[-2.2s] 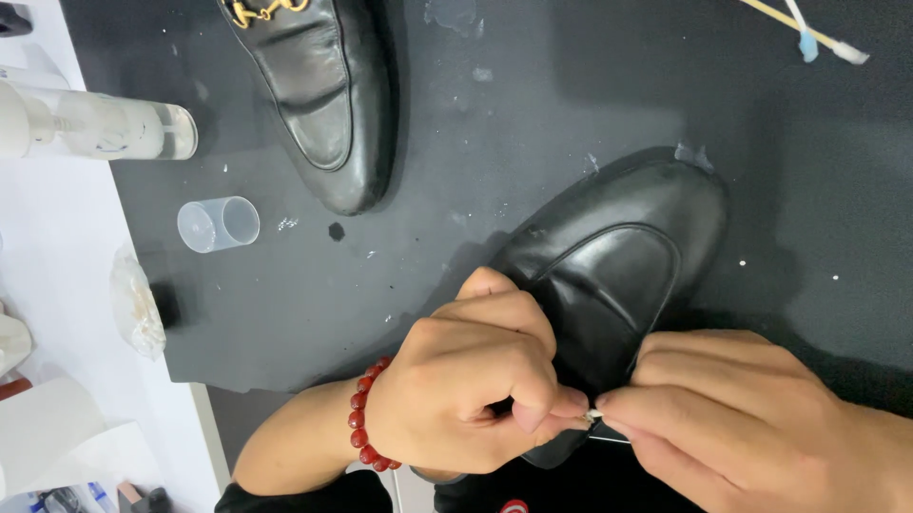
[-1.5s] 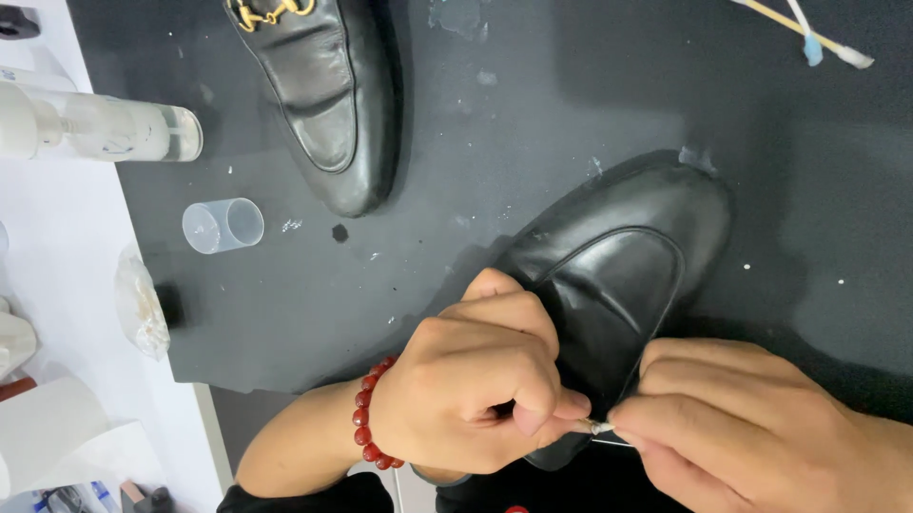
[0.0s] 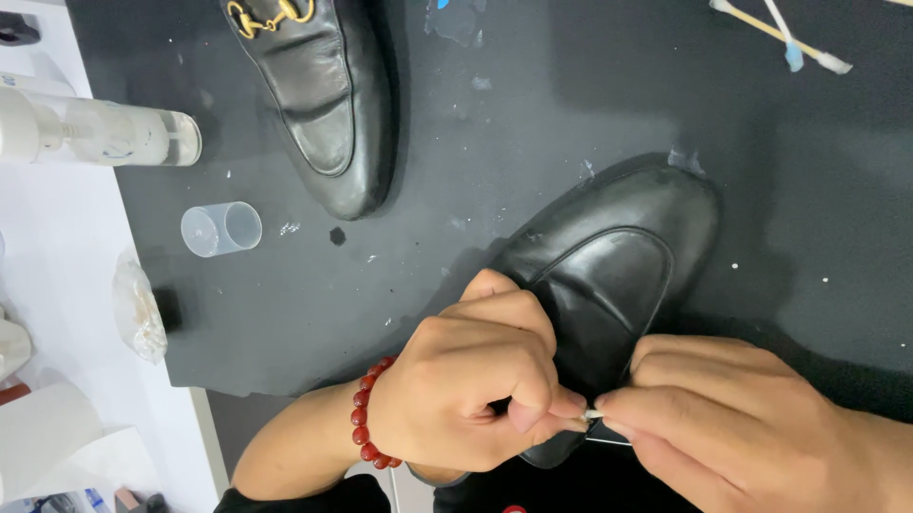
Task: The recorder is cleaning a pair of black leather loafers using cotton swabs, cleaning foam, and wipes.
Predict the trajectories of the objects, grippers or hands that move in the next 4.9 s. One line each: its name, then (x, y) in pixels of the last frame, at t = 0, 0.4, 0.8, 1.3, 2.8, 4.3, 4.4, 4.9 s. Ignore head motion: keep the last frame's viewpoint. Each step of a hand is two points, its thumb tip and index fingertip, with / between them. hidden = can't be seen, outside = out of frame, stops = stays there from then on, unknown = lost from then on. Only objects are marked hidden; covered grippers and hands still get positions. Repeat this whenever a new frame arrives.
black leather loafer with gold horsebit: (588, 305) (587, 305) (579, 313) (577, 317) (576, 318) (565, 312) stops
wooden cotton swab: (598, 415) (601, 423) (595, 419) (597, 421) (591, 425) (577, 436) (566, 428) (569, 432)
left hand: (576, 409)/(508, 415) (578, 408)/(508, 415) (575, 415)/(498, 423) (575, 424)/(494, 425) (576, 423)/(486, 422) (563, 436)/(489, 412) (563, 433)/(489, 408) (563, 428)/(475, 410)
right hand: (627, 426)/(618, 408) (636, 431)/(627, 418) (628, 420)/(617, 410) (623, 426)/(615, 417) (623, 429)/(611, 420) (621, 456)/(598, 413) (607, 442)/(576, 398) (630, 450)/(612, 406)

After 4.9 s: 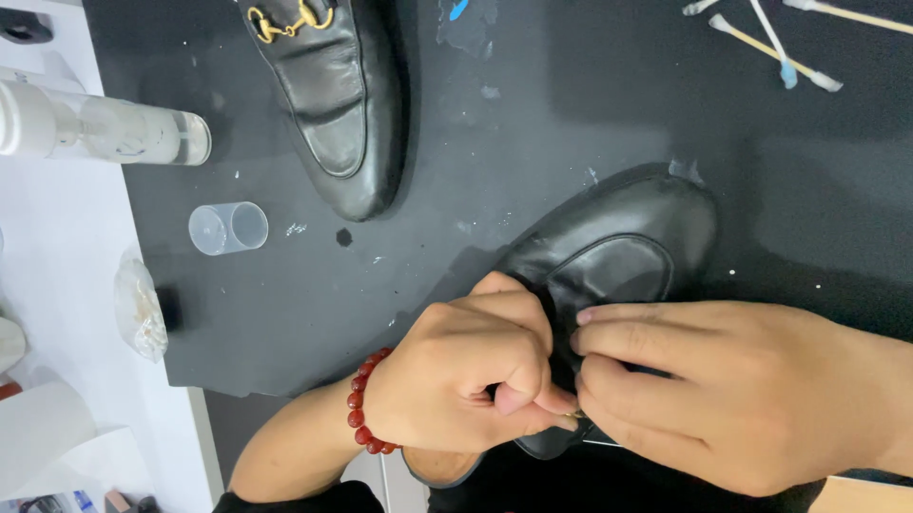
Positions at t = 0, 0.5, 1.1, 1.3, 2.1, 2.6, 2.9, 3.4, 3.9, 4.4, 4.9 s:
black leather loafer with gold horsebit: (578, 299) (584, 298) (593, 297) (593, 297) (593, 296) (595, 300) (593, 303) (596, 305) (585, 314) (560, 350) outside
wooden cotton swab: (577, 418) (580, 422) (588, 422) (590, 415) (589, 413) (593, 416) (589, 417) (598, 423) (592, 429) (581, 431) (761, 458)
left hand: (569, 416)/(485, 397) (580, 421)/(483, 400) (580, 416)/(479, 397) (582, 414)/(482, 395) (580, 417)/(484, 397) (582, 416)/(481, 397) (578, 424)/(479, 403) (581, 430)/(482, 413) (577, 442)/(474, 416) (564, 464)/(467, 445) (282, 499)/outside
right hand: (635, 436)/(618, 393) (626, 437)/(608, 395) (639, 431)/(625, 396) (625, 423)/(612, 389) (638, 425)/(620, 387) (632, 430)/(623, 391) (638, 430)/(625, 390) (654, 450)/(631, 398) (647, 452)/(621, 406) (625, 432)/(603, 399) (771, 405)/(778, 381)

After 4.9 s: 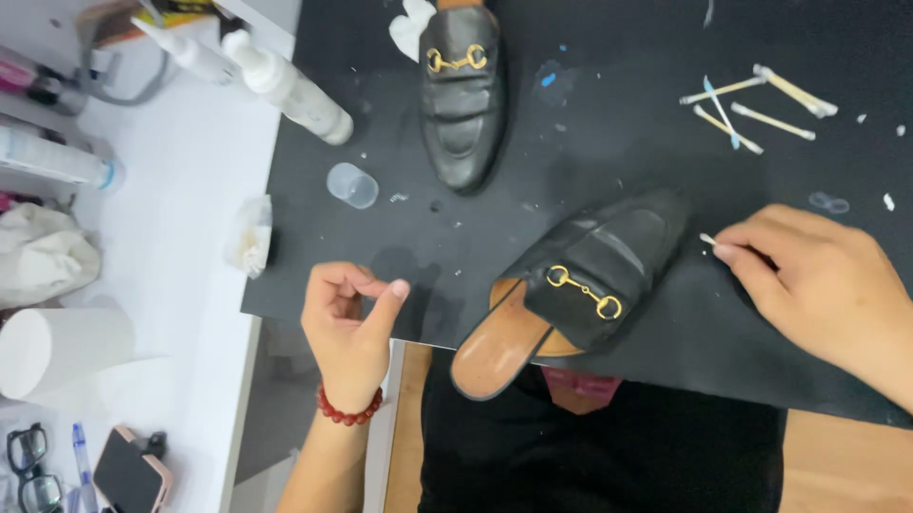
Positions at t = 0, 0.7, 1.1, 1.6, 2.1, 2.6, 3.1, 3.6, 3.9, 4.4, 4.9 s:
black leather loafer with gold horsebit: (578, 288) (578, 288) (578, 288) (578, 288) (578, 288) (578, 288) (578, 288) (578, 288) (578, 288) (578, 288) (604, 239)
wooden cotton swab: (718, 244) (753, 215) (748, 193) (811, 161) stops
roll of white wipes: (60, 349) (60, 349) (57, 346) (30, 359) (382, 282) (430, 287) (417, 309) (189, 348) (153, 355) (165, 348) (165, 348)
white wipe sheet: hidden hidden hidden hidden (495, 449) (577, 407) (575, 400) (665, 489) (719, 511) outside (783, 227)
left hand: (408, 294)/(373, 287) (247, 328)/(242, 318) (34, 390)/outside (45, 379)/outside (187, 492)/(235, 279) (279, 362)/(378, 287) (319, 366)/(375, 296) (173, 375)/(69, 363) (164, 341)/(96, 352) outside/(648, 464) (548, 279)/(562, 239)
right hand: (725, 252)/(728, 247) (760, 230)/(765, 218) (747, 203)/(769, 194) (724, 241)/(742, 227) (468, 437)/(435, 310) (542, 398)/(527, 331) (564, 388)/(554, 384) (651, 438)/(634, 414) (702, 473)/(706, 439) outside (799, 247)/(802, 224)

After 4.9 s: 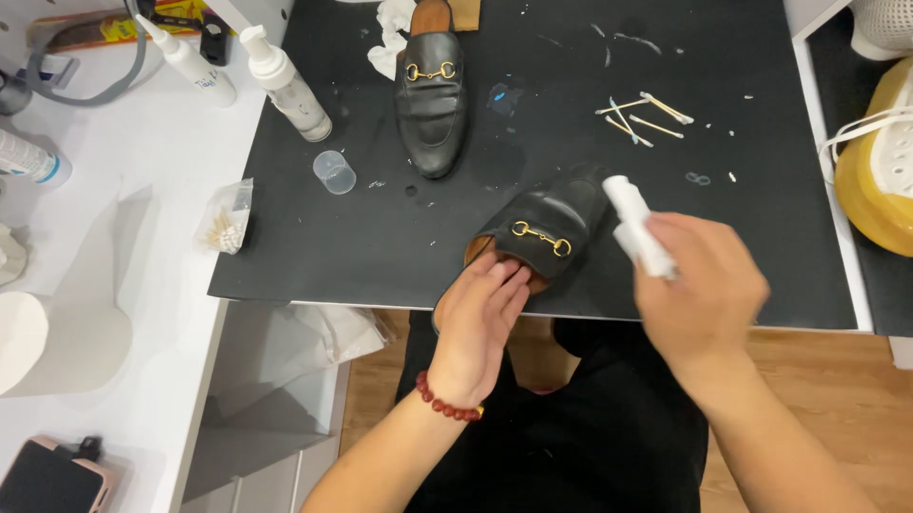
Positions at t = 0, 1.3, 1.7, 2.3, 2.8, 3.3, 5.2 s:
black leather loafer with gold horsebit: (534, 245) (510, 309) (494, 353) (489, 369) (496, 360) (496, 339) hidden
white wipe sheet: (638, 228) (591, 344) (595, 378) (607, 394) (605, 410) (596, 393) (585, 418)
left hand: (494, 271)/(501, 251) (565, 373)/(573, 310) (562, 432)/(565, 336) (539, 447)/(560, 333) (537, 457)/(572, 351) (524, 452)/(547, 334) unknown
right hand: (646, 241)/(647, 224) (596, 355)/(582, 326) (603, 384)/(583, 360) (613, 406)/(611, 383) (607, 415)/(612, 400) (610, 402)/(602, 380) (584, 410)/(598, 365)

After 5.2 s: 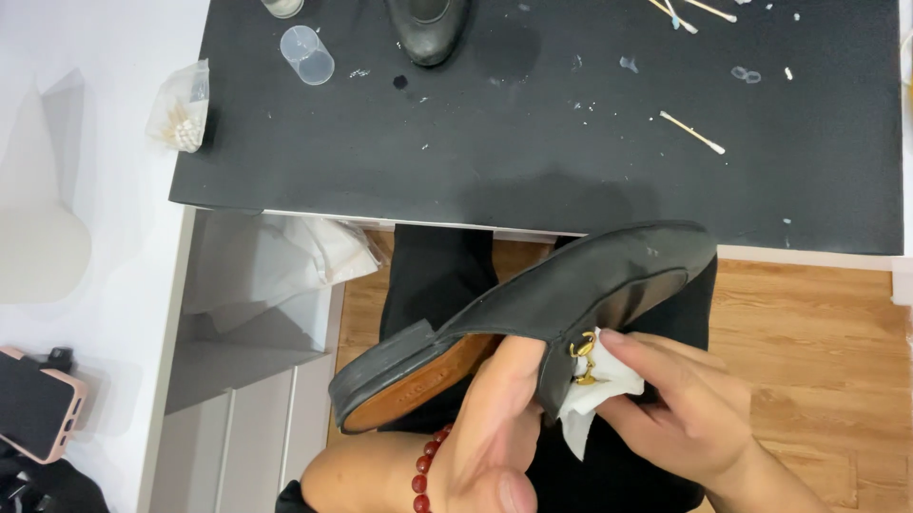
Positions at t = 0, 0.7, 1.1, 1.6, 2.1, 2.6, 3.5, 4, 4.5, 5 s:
black leather loafer with gold horsebit: hidden hidden hidden (516, 285) (548, 275) (575, 300) (607, 285) (616, 284) (599, 270) (578, 265)
white wipe sheet: (596, 385) (628, 379) (628, 367) (624, 371) (665, 350) (614, 390) (600, 414) (602, 420) (589, 383) (610, 376)
right hand: (595, 373)/(619, 327) (622, 372)/(653, 343) (644, 353)/(635, 276) (647, 365)/(640, 307) (663, 351)/(746, 349) (615, 376)/(648, 372) (601, 402)/(625, 404) (591, 404)/(624, 410) (593, 353)/(611, 348) (608, 352)/(607, 345)

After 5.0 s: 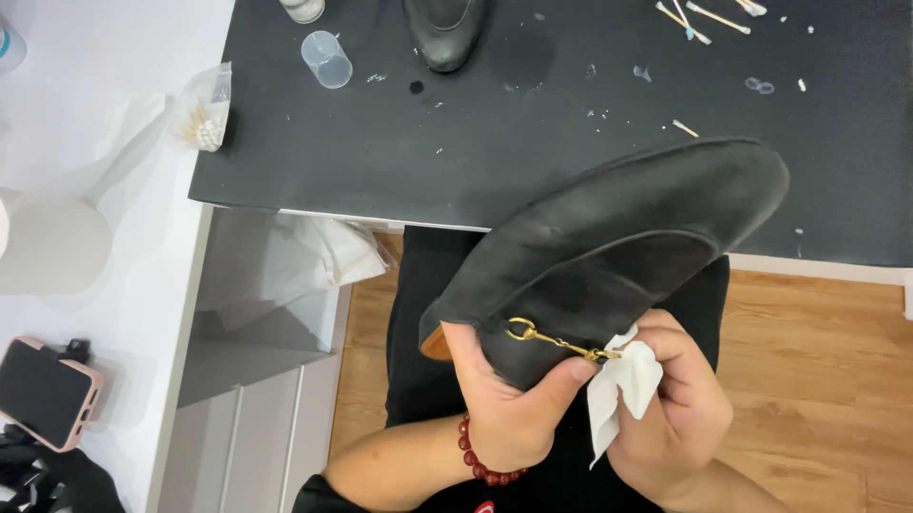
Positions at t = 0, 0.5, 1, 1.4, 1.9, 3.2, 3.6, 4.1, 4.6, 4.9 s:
black leather loafer with gold horsebit: (592, 271) (588, 251) (596, 251) (595, 255) (587, 250) (597, 267) (611, 287) (574, 267) (548, 260) (551, 260)
white wipe sheet: (623, 382) (642, 396) (579, 400) (582, 404) (615, 430) (595, 404) (601, 417) (650, 428) (668, 421) (671, 420)
left hand: (584, 365)/(507, 289) (551, 349)/(528, 239) (571, 357)/(536, 258) (575, 359)/(539, 263) (566, 355)/(535, 249) (581, 367)/(512, 269) (587, 384)/(518, 278) (573, 364)/(503, 275) (555, 353)/(490, 288) (554, 354)/(492, 291)
right hand: (621, 357)/(621, 351) (627, 385)/(628, 378) (590, 359)/(613, 348) (597, 371)/(616, 368) (593, 400)/(625, 366) (588, 371)/(616, 361) (594, 388)/(620, 379) (761, 410)/(658, 393) (696, 402)/(706, 394) (706, 409)/(705, 395)

